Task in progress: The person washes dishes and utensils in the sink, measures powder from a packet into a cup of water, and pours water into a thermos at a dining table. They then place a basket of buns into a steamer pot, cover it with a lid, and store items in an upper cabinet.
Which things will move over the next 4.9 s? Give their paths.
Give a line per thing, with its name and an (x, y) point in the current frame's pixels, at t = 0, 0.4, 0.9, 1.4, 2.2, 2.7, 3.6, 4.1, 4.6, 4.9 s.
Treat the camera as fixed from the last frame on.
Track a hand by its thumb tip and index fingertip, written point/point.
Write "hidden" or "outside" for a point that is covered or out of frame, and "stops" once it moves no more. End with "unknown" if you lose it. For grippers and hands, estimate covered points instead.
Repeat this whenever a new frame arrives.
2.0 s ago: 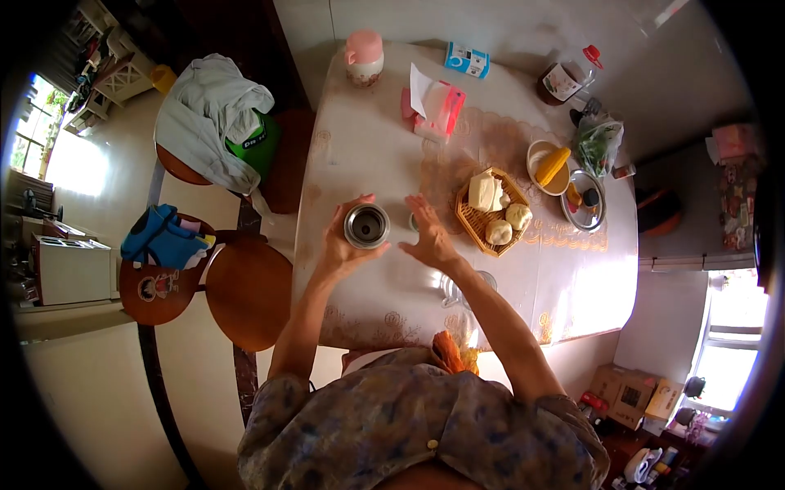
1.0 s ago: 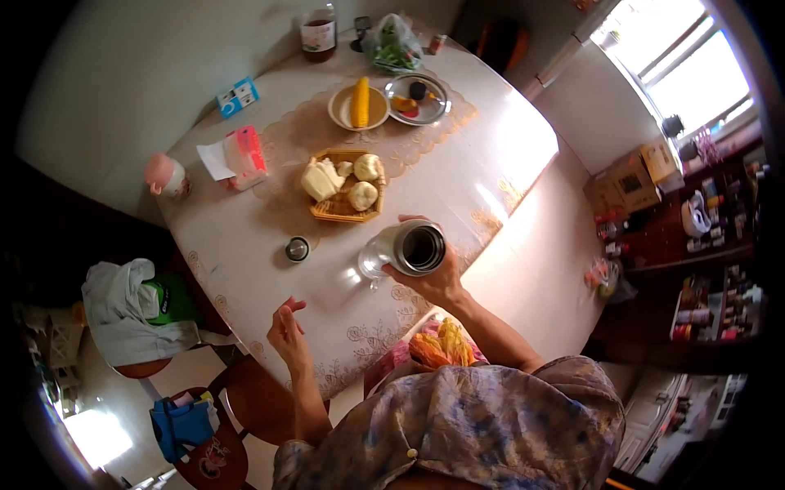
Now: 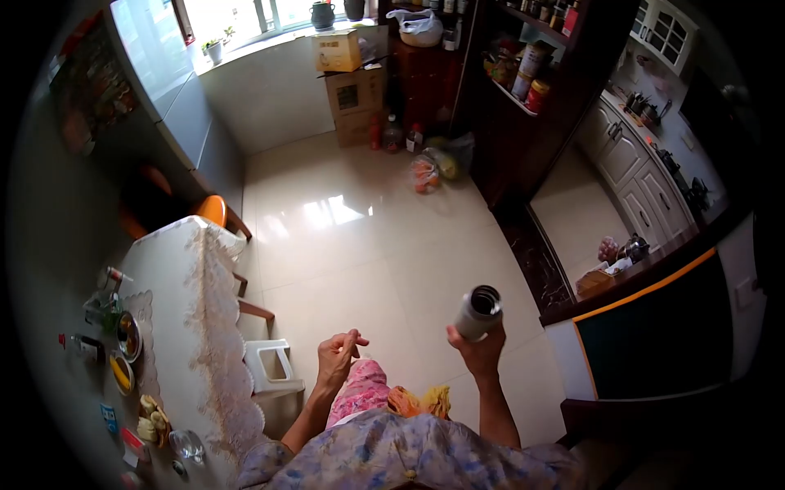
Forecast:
pale green thermos: (478, 312) (563, 248) (618, 219) (647, 183) (627, 115) (588, 74) (568, 41) (593, 73) (623, 131) (624, 154)
left hand: (353, 332)/(360, 348) (406, 241)/(407, 260) (525, 170)/(523, 171) (588, 164)/(585, 166) (543, 162)/(543, 168) (572, 180)/(577, 184) (602, 193)/(607, 195) (594, 190)/(597, 195) (620, 189)/(618, 191) (634, 169)/(631, 179)
right hand: (451, 330)/(477, 308) (546, 251)/(565, 243) (606, 214)/(621, 218) (640, 178)/(648, 185) (624, 117)/(630, 117) (590, 80)/(592, 76) (571, 42)/(571, 40) (596, 73)/(588, 72) (631, 134)/(620, 134) (633, 158)/(623, 158)

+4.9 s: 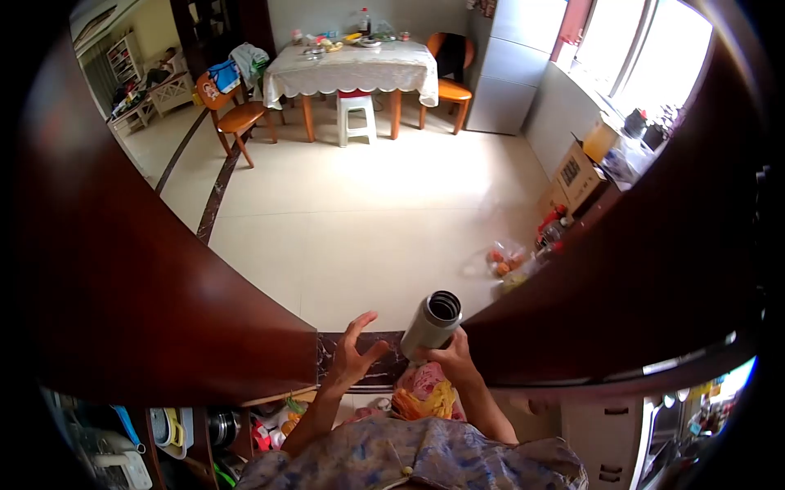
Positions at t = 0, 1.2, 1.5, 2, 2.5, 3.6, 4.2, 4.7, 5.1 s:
pale green thermos: (432, 325) (252, 107) (258, 89) (263, 63) (267, 52) (309, 40) stops
glass measuring cup: hidden (318, 53) (318, 53) (318, 53) (318, 53) (325, 33) (321, 28) (318, 26) (315, 24)
left hand: (389, 345)/(373, 315) (262, 107)/(247, 108) (266, 89)/(254, 89) (271, 63)/(261, 63) (272, 52)/(267, 52) (309, 42)/(307, 40) (310, 39)/(308, 38) stops
right hand: (416, 353)/(423, 322) (293, 92)/(296, 93) (311, 72)/(311, 76) (312, 53)/(312, 57) (312, 50)/(309, 53) (325, 28)/(327, 31) (322, 23)/(325, 26) (318, 22)/(322, 24) (316, 20)/(320, 21)

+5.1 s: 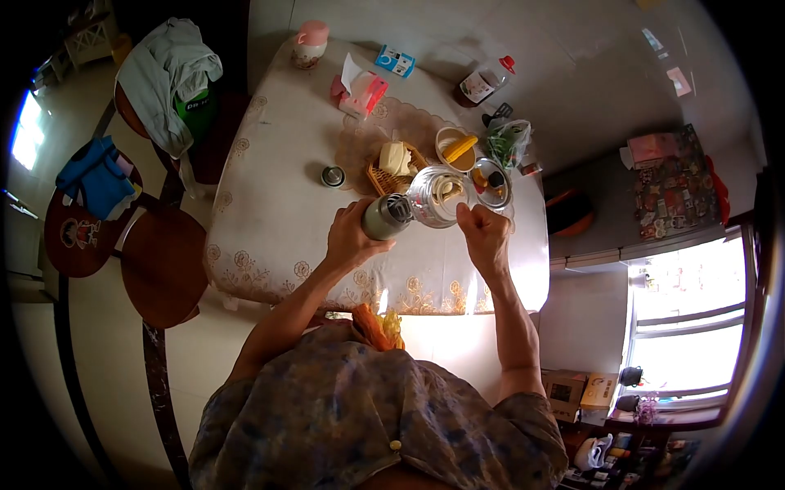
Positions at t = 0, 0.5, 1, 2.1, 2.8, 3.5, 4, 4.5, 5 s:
pale green thermos: (386, 217) (387, 216) (389, 219) (395, 233) (318, 235) (302, 231) stops
round green thermos lid: (332, 176) (332, 176) (332, 176) (332, 176) (332, 176) (332, 176) (319, 192) (302, 227) (295, 224)
glass measuring cup: (439, 196) (443, 192) (447, 192) (467, 209) (443, 238) stops
left hand: (390, 242)/(380, 204) (390, 244)/(379, 204) (392, 246)/(382, 206) (402, 260)/(394, 220) (340, 250)/(323, 227) (320, 243)/(298, 213) (328, 249)/(299, 204) (320, 243)/(304, 211) (320, 246)/(301, 212)
right hand: (459, 207)/(473, 233) (461, 207)/(477, 230) (454, 215)/(477, 233) (472, 234)/(486, 260) (458, 247)/(448, 257) (335, 189)/(320, 165) (317, 210)/(323, 177) (314, 247)/(308, 215) (300, 240)/(300, 208)

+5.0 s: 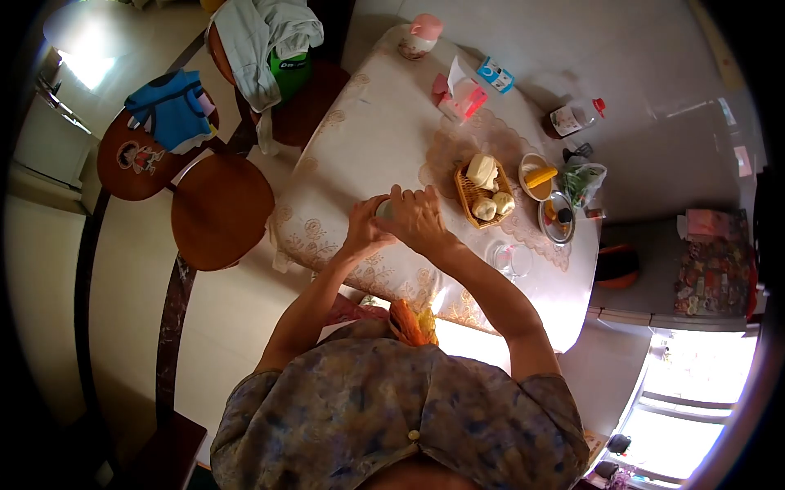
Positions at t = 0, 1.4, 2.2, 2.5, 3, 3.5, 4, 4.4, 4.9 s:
pale green thermos: (384, 214) (384, 216) (414, 135) (410, 137) (410, 137) (410, 137) (410, 137) (410, 137) hidden
round green thermos lid: (386, 209) (398, 214) (419, 124) (424, 124) (424, 124) (424, 124) (424, 124) (424, 124) hidden
glass measuring cup: (507, 260) (507, 260) (507, 260) (508, 260) (531, 243) (529, 241) (529, 241) hidden hidden
wicker basket of buns: (485, 191) (485, 191) (485, 191) (485, 191) (485, 193) (488, 190) (493, 313) (469, 470) outside
large squarish steamed bun: (482, 170) (482, 170) (482, 170) (482, 170) (482, 170) (482, 165) (495, 286) (484, 460) outside
left hand: (400, 237)/(390, 200) (401, 226)/(392, 202) (432, 144)/(414, 120) (417, 160)/(394, 148) (464, 193)/(450, 189) (458, 193)/(452, 178) (458, 299)/(463, 288) (455, 446)/(461, 440) outside
right hand: (386, 226)/(396, 195) (385, 232)/(411, 202) (519, 288)/(509, 287) (521, 274)/(504, 281) (541, 257)/(530, 267) (528, 308)/(522, 309) (449, 394)/(439, 389) (440, 484)/(441, 473) outside

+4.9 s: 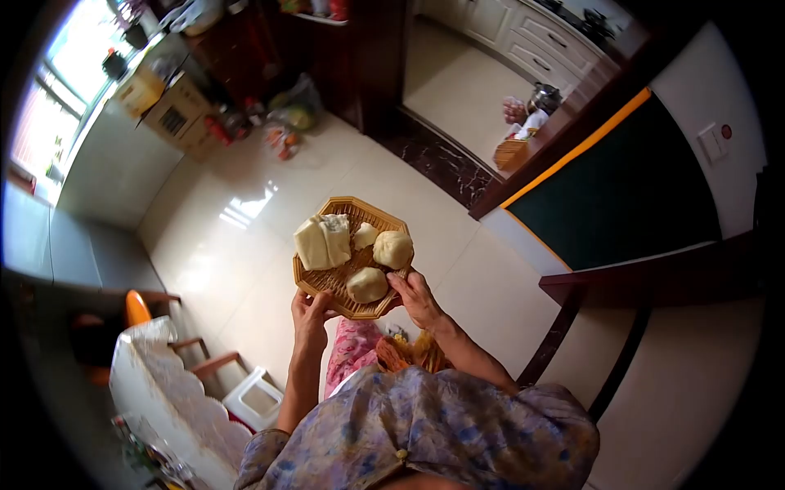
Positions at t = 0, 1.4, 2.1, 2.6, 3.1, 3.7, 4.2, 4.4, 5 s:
wicker basket of buns: (352, 257) (505, 27) (513, 9) (544, 27) (558, 65) (551, 94) (551, 96) (552, 96) (549, 102)
large squarish steamed bun: (323, 241) (497, 15) outside (547, 11) (551, 63) (540, 98) (547, 95) (550, 95) (545, 101)
steel and glass steamer lid: (546, 96) (546, 96) (546, 96) (546, 96) (546, 96) (551, 98) (546, 66) (541, 63) (545, 73)
left hand: (326, 291)/(323, 283) (495, 8)/(496, 1) (518, 7)/(522, 5) (541, 12)/(539, 11) (555, 56)/(553, 58) (557, 88)/(556, 91) (551, 56)/(551, 58) (547, 52)/(547, 54) (552, 62)/(550, 64)
right hand: (388, 275)/(384, 281) (514, 50)/(514, 47) (518, 23)/(516, 24) (543, 39)/(546, 40) (555, 74)/(555, 78) (543, 98)/(542, 102) (544, 100)/(543, 104) (545, 100)/(544, 105) (541, 106)/(538, 111)

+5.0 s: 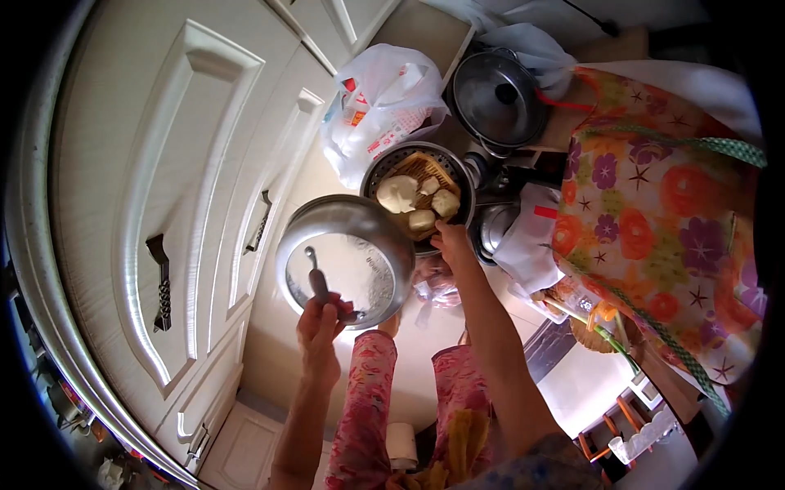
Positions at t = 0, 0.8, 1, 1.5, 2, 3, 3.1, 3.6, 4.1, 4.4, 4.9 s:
steel and glass steamer lid: (345, 262) (419, 202) (419, 201) (421, 199) (421, 199) (421, 199) (421, 199) (421, 199) (421, 199) (421, 199) hidden
long metal spoon: hidden hidden hidden hidden hidden (101, 415) (101, 415) (101, 415) (99, 413) (109, 431) (110, 424)
left hand: (331, 305)/(338, 299) (427, 210)/(430, 212) (417, 219)/(417, 216) (455, 355)/(451, 351) (467, 417)/(458, 412) outside outside outside outside outside outside
right hand: (439, 222)/(446, 224) (500, 315)/(496, 310) (500, 325)/(497, 319) (536, 427)/(532, 421) (540, 461)/(534, 459) (524, 479)/(523, 476) (520, 482)/(519, 479) outside (113, 433)/(105, 426) (120, 446)/(116, 441) (87, 404)/(83, 401)

